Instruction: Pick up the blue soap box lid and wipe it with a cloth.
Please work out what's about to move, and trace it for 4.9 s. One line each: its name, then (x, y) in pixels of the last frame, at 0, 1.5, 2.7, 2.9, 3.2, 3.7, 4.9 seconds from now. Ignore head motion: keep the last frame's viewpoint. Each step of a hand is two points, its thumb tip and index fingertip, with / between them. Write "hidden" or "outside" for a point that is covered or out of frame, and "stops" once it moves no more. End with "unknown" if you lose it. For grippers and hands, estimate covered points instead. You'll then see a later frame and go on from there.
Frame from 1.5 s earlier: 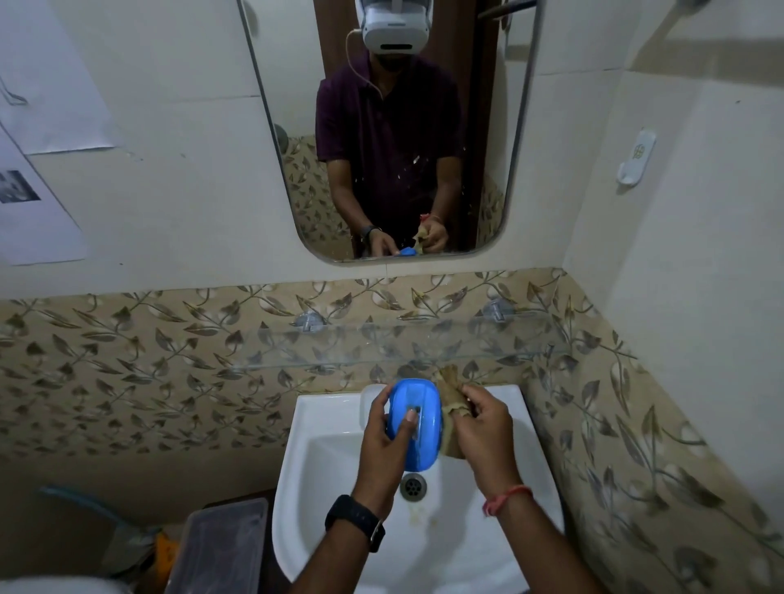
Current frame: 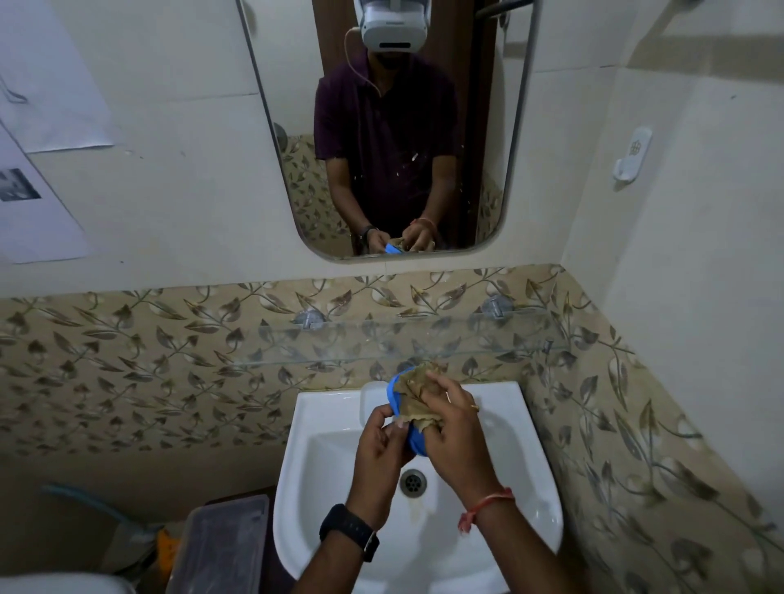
blue slotted soap box tray: (404, 410) (405, 395) (401, 406) (395, 396) (398, 405) (408, 407) (409, 399)
olive-brown cloth: (420, 397) (438, 459) (403, 384) (395, 416) (426, 441) (425, 448) (428, 450)
left hand: (403, 415)/(411, 406) (391, 404)/(396, 393) (391, 407)/(399, 393) (382, 409)/(391, 395) (377, 408)/(385, 392) (391, 406)/(402, 391) (393, 405)/(402, 397)
right hand: (437, 421)/(415, 384) (441, 435)/(422, 425) (418, 389)/(394, 367) (409, 418)/(384, 413) (434, 439)/(418, 435) (440, 446)/(415, 441) (439, 450)/(412, 441)

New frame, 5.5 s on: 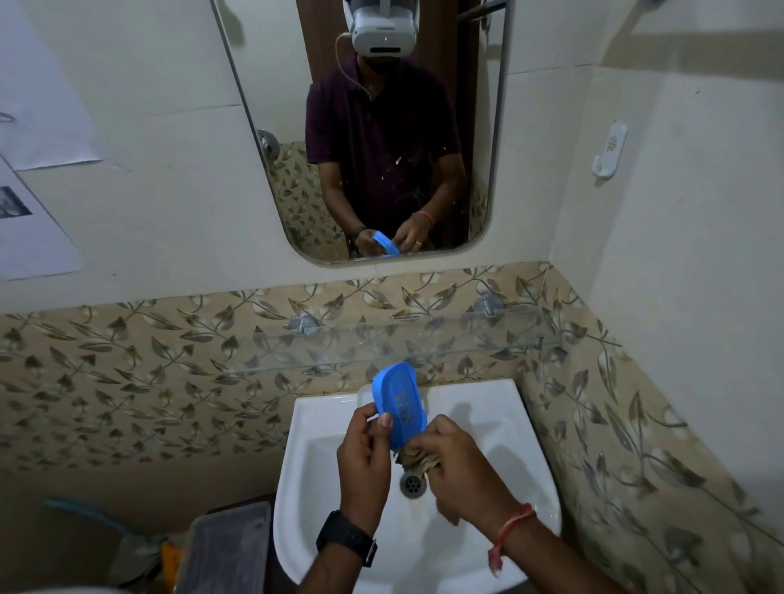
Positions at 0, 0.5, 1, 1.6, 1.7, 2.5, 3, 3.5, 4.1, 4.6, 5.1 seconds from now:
blue slotted soap box tray: (399, 404) (382, 405) (373, 399) (402, 408) (398, 411) (356, 424) (361, 430) (371, 444) (366, 452) (365, 449) (370, 446)
olive-brown cloth: (416, 461) (420, 481) (426, 480) (441, 465) (444, 459) (443, 466) (386, 482) (398, 451) (484, 447) (468, 391) (486, 395)
left hand: (385, 413)/(392, 406) (365, 416)/(374, 409) (356, 410)/(364, 401) (362, 416)/(366, 420) (355, 417)/(360, 419) (345, 397)/(376, 396) (353, 406)/(387, 407) (366, 416)/(394, 417) (359, 429)/(383, 431) (352, 428)/(382, 429) (362, 426)/(386, 427)
right hand: (429, 462)/(402, 452) (424, 467)/(394, 451) (414, 455)/(404, 444) (429, 431)/(426, 426) (426, 433)/(429, 421) (431, 459)/(425, 438) (389, 482)/(358, 465) (393, 448)/(376, 433) (496, 423)/(480, 421) (470, 387)/(466, 377) (500, 388)/(506, 392)

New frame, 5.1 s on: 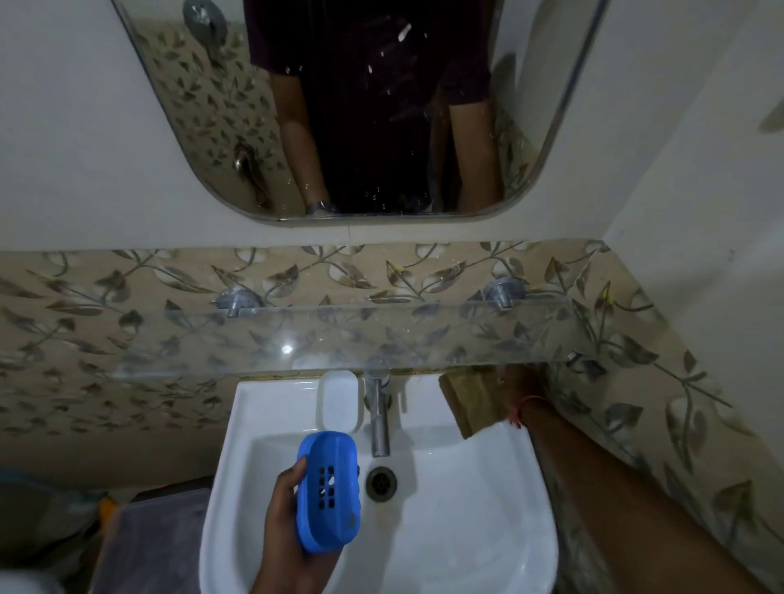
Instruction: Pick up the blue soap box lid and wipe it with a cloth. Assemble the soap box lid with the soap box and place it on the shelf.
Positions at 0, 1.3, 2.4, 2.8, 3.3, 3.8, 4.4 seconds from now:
blue slotted soap box tray: (328, 490) (242, 500) (305, 517) (327, 519) (332, 589) (361, 486) (392, 380)
white soap box cover with blue print: (339, 400) (331, 527) (321, 511) (351, 512) (334, 544) (365, 516) (388, 344)
left hand: (317, 470)/(353, 452) (196, 490)/(272, 454) (292, 479)/(342, 447) (315, 473)/(370, 443) (322, 479)/(378, 488) (349, 530)/(362, 498) (341, 340)/(343, 338)
right hand: (497, 387)/(502, 390) (307, 520)/(325, 519) (251, 477)/(331, 452) (264, 464)/(356, 459) (302, 496)/(365, 513) (389, 499)/(397, 538) (435, 344)/(445, 331)

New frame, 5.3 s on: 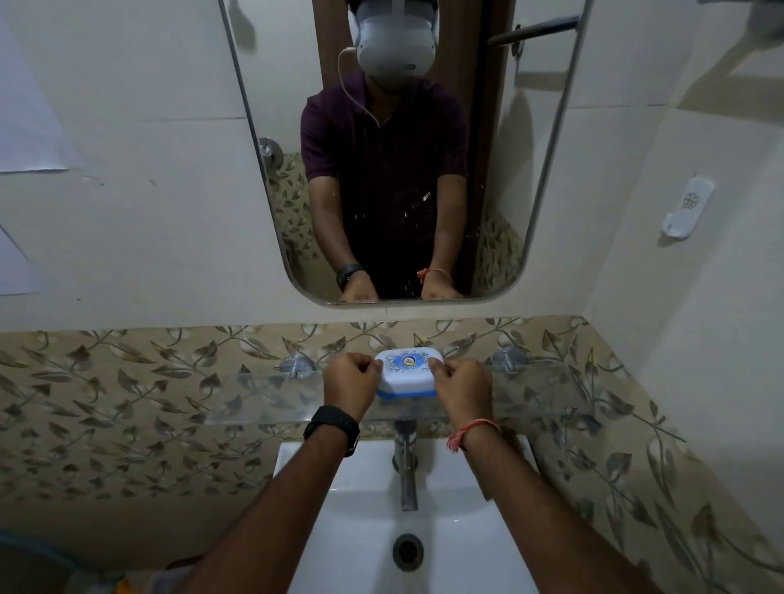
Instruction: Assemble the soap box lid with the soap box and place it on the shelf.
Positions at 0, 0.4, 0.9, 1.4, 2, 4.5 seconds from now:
olive-brown cloth: (497, 474) (497, 474) (497, 474) (497, 474) (497, 474) outside
left hand: (375, 360)/(373, 362) (377, 360)/(372, 366) (354, 372)/(364, 402) outside/(438, 579) (484, 586)/(488, 564) outside
right hand: (432, 358)/(438, 363) (431, 360)/(439, 365) (440, 377)/(446, 370) (478, 542)/(476, 512) (513, 526)/(488, 481) unknown

